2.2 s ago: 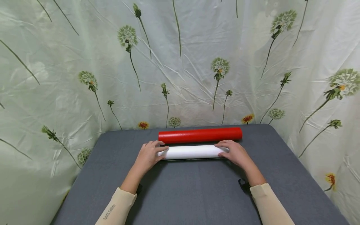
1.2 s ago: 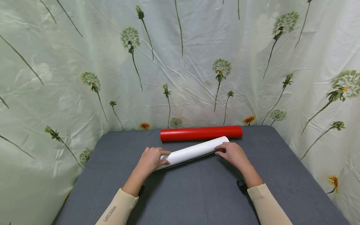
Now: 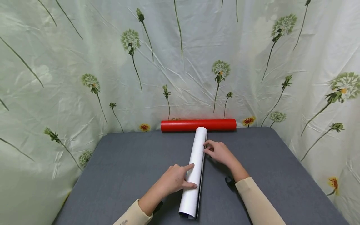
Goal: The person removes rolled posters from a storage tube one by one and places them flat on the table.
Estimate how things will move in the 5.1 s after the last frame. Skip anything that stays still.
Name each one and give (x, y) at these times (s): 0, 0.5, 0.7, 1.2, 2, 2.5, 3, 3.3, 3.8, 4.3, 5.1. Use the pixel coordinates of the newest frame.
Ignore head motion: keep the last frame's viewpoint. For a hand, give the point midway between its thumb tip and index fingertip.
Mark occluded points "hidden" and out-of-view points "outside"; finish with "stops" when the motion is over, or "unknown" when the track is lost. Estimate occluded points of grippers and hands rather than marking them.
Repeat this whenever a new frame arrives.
left hand: (195, 177) (198, 179) (200, 179) (198, 176) (188, 171) (184, 170) (178, 168) (177, 167) (172, 167) stops
right hand: (202, 150) (202, 154) (204, 155) (205, 155) (209, 154) (212, 155) (214, 155) (214, 156) (216, 157) (220, 156) (224, 157)

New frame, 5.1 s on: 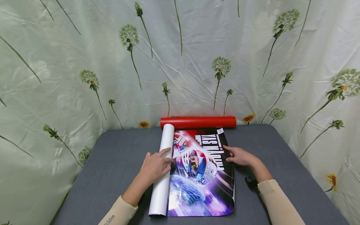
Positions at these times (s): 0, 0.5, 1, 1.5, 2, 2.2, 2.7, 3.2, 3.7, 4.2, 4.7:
left hand: (170, 165) (168, 165) (166, 164) (164, 164) (162, 164) (160, 163) (158, 162) (154, 162) (151, 161) (145, 159) (140, 159)
right hand: (224, 154) (226, 154) (228, 154) (230, 154) (233, 153) (234, 153) (236, 153) (238, 152) stops

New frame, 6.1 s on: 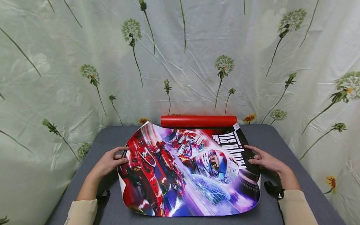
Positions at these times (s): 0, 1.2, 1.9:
left hand: (126, 154) (124, 155) (128, 164)
right hand: (246, 154) (252, 155) (250, 160)

